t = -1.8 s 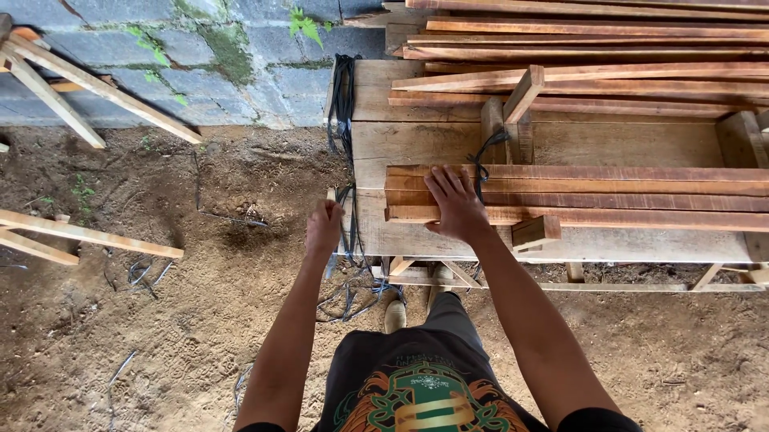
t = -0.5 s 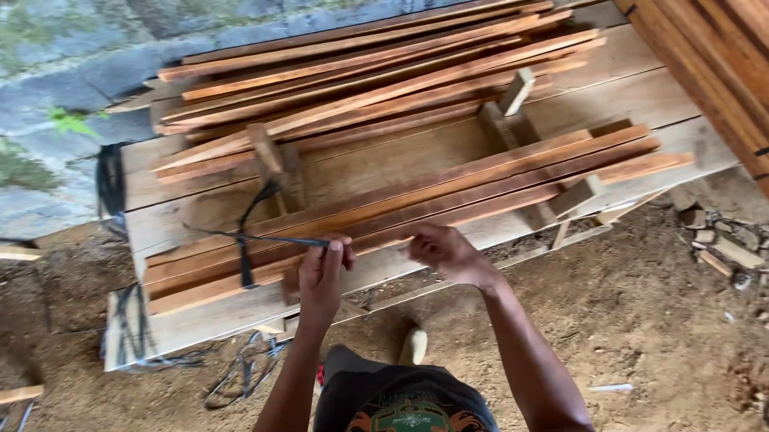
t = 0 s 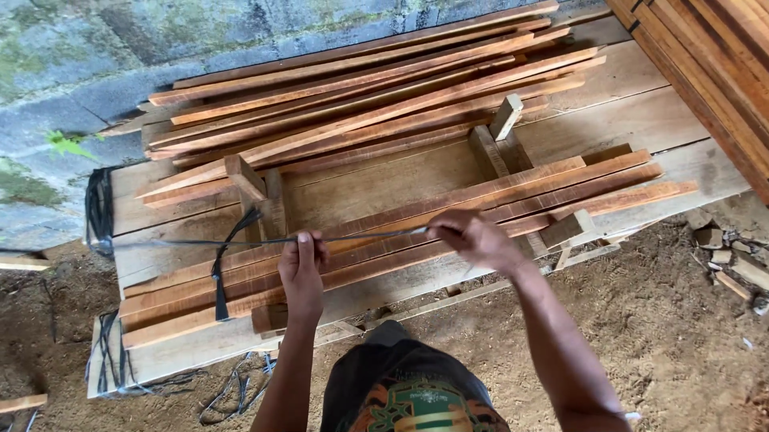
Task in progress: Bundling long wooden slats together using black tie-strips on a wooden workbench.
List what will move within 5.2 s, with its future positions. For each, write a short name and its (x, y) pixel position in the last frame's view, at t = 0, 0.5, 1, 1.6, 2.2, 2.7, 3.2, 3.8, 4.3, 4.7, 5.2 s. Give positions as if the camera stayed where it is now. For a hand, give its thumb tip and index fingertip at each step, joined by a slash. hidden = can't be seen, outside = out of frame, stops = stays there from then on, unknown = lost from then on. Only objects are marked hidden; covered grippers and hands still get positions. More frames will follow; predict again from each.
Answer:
black tie-strip: (288, 240) (424, 153) (427, 169) (426, 177) (428, 198) (480, 182) (511, 253) (515, 197) (500, 189) (495, 195) (489, 209)
left hand: (300, 233)/(322, 236) (442, 223)/(426, 203) (473, 246)/(449, 200) (472, 257)/(466, 242) (447, 246)/(441, 243) (487, 265)/(497, 255) (498, 281)/(508, 267) (514, 208)/(517, 214) (503, 163)/(502, 181) (500, 182)/(493, 184) (487, 193)/(488, 199)
right hand: (439, 232)/(428, 228) (484, 146)/(485, 137) (449, 175)/(451, 177) (450, 180)/(448, 186) (444, 189)/(442, 193) (472, 165)/(469, 167) (534, 199)/(518, 196) (520, 173)/(514, 171) (504, 168)/(498, 162) (499, 164)/(495, 163) (511, 186)/(506, 186)

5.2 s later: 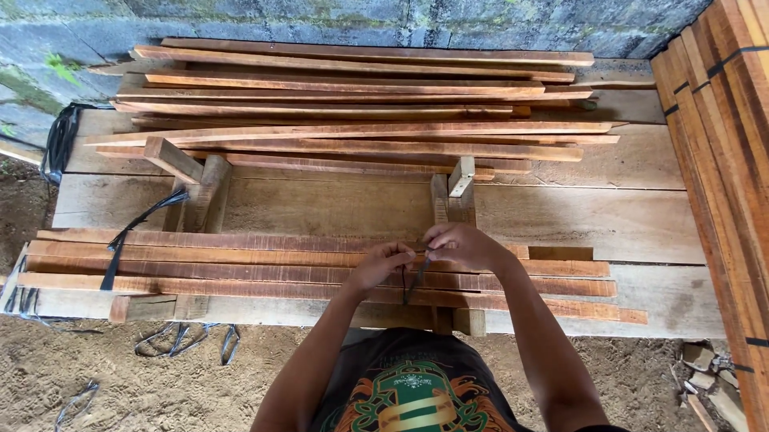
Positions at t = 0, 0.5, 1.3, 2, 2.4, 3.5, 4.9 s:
black tie-strip: (405, 271) (406, 256) (409, 248) (401, 262) (409, 264) (406, 254) (411, 266)
left hand: (412, 253)/(415, 258) (405, 223)/(417, 222) (405, 218)/(417, 231) (386, 255)/(400, 273) (394, 266)/(401, 268) (404, 221)/(396, 231) (408, 235)/(410, 258)
right hand: (430, 257)/(430, 254) (433, 241)/(421, 232) (412, 171)/(411, 184) (385, 198)/(389, 208) (397, 197)/(399, 212) (392, 194)/(398, 203) (399, 210)/(406, 220)

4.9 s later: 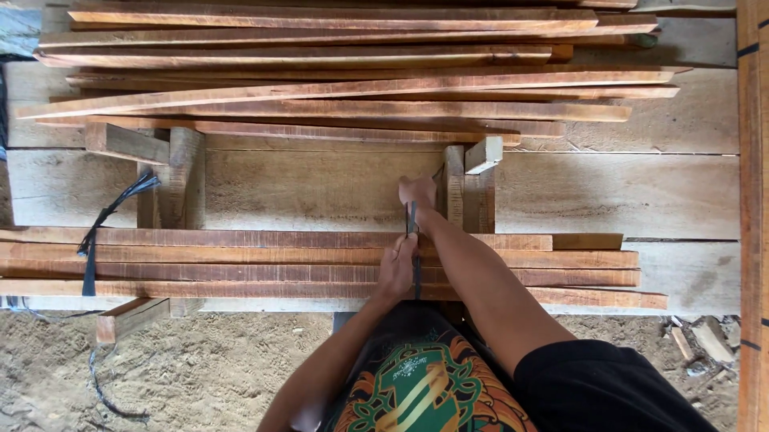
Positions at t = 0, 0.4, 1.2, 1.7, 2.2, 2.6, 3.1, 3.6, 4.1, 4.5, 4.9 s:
left hand: (414, 229)/(416, 255) (418, 221)/(418, 229) (400, 211)/(400, 226) (407, 231)/(400, 241) (408, 225)/(405, 241) (421, 234)/(410, 221) (420, 238)/(411, 234) (415, 233)/(406, 236) (414, 235)/(409, 236) (412, 248)/(412, 236) (413, 241)/(407, 238)
right hand: (401, 181)/(409, 190) (437, 190)/(436, 211) (424, 257)/(417, 240) (421, 255)/(414, 240) (421, 269)/(410, 252) (442, 247)/(432, 250) (407, 209)/(400, 205) (417, 242)/(416, 221) (415, 244)/(410, 229) (419, 239)/(415, 233) (417, 239)/(415, 234)

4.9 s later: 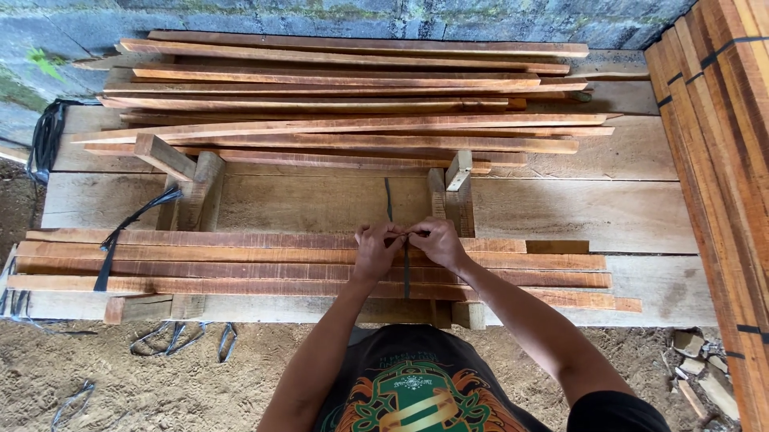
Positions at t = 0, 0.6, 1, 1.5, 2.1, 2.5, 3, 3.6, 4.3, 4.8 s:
bundle of long wooden slats: (317, 264) (317, 264) (317, 264) (317, 264) (317, 264) (317, 264) (303, 263) (309, 252) (322, 213) (324, 195)
black tie-strip: (406, 253) (406, 251) (405, 250) (409, 252) (411, 257) (404, 262) (398, 230) (405, 229) (391, 250) (391, 231)
left hand: (406, 237)/(401, 234) (401, 234)/(400, 231) (399, 235)/(400, 231) (405, 232)/(402, 232) (409, 244)/(404, 252) (394, 254)/(390, 260) (244, 280)/(241, 244) (227, 277)/(254, 234) (240, 227)/(223, 201) (249, 206)/(237, 179)
right hand: (409, 235)/(407, 232) (409, 233)/(408, 236) (408, 231)/(406, 231) (410, 231)/(408, 227) (414, 230)/(412, 226) (413, 232)/(412, 226) (365, 269)/(381, 245) (390, 277)/(375, 239) (378, 229)/(393, 205) (376, 209)/(391, 184)

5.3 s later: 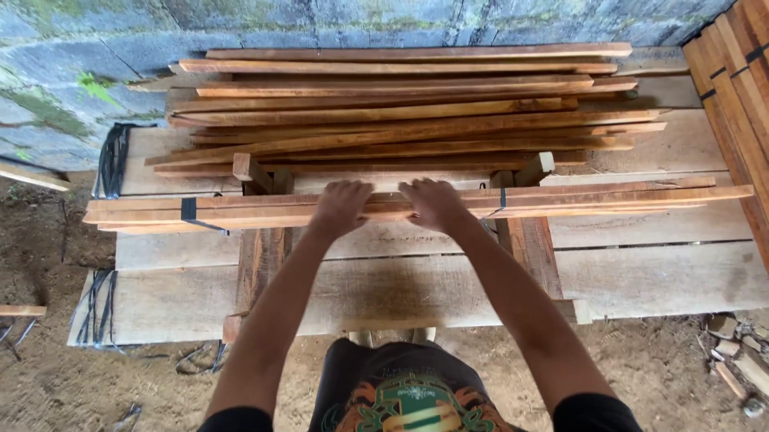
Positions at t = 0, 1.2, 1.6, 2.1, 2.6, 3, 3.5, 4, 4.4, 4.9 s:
bundle of long wooden slats: (406, 205) (400, 262) (394, 237) (390, 241) (391, 239) (396, 230) (392, 235) (392, 262) (388, 256) (393, 232)
black tie-strip: (502, 200) (484, 302) (494, 291) (485, 214) (481, 209) (483, 208) (486, 217) (541, 271) (534, 247) (534, 221)
left hand: (361, 224)/(365, 192) (320, 273)/(320, 242) (335, 248)/(328, 209) (329, 248)/(328, 221) (328, 243)/(328, 214) (331, 257)/(339, 219) (315, 260)/(342, 225) (321, 286)/(327, 245) (322, 277)/(313, 251) (327, 252)/(316, 230)
right hand: (413, 222)/(408, 193) (453, 276)/(461, 245) (444, 240)/(452, 207) (438, 243)/(452, 217) (444, 240)/(451, 216) (449, 252)/(439, 217) (463, 261)/(440, 223) (454, 283)/(453, 245) (454, 274)/(462, 250) (453, 248)/(465, 224)

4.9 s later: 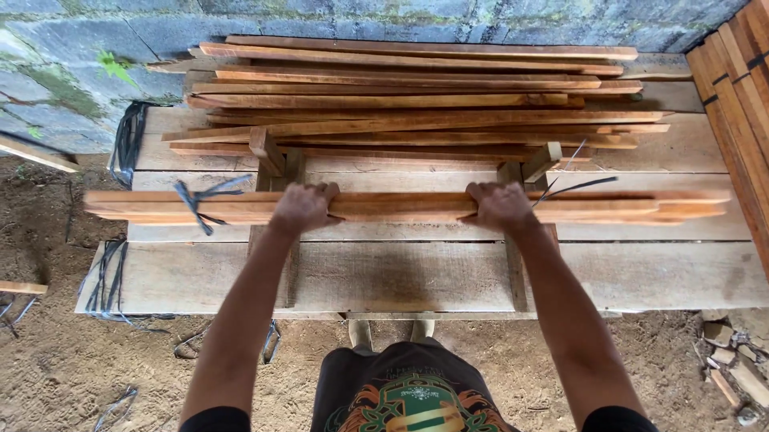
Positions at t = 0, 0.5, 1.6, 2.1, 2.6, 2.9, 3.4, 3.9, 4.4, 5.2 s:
bundle of long wooden slats: (402, 206) (400, 217) (400, 227) (403, 219) (408, 209) (408, 210) (409, 203) (412, 201) (419, 184) (448, 165)
black tie-strip: (543, 197) (536, 202) (516, 182) (498, 208) (497, 192) (496, 197) (498, 200) (500, 180) (553, 167) (664, 223)
left hand: (336, 222)/(326, 201) (337, 236)/(329, 208) (335, 230)/(335, 195) (336, 226)/(331, 203) (337, 217)/(334, 192) (337, 220)/(334, 193) (352, 238)/(357, 232) (372, 214)/(369, 228) (385, 200)/(370, 198) (420, 185)/(398, 166)
right hand: (462, 223)/(474, 200) (457, 232)/(470, 205) (455, 232)/(459, 195) (455, 224)/(459, 200) (454, 213)/(457, 191) (455, 215)/(457, 192) (450, 197)/(451, 197) (408, 168)/(437, 188) (441, 179)/(470, 168) (527, 190)/(555, 165)

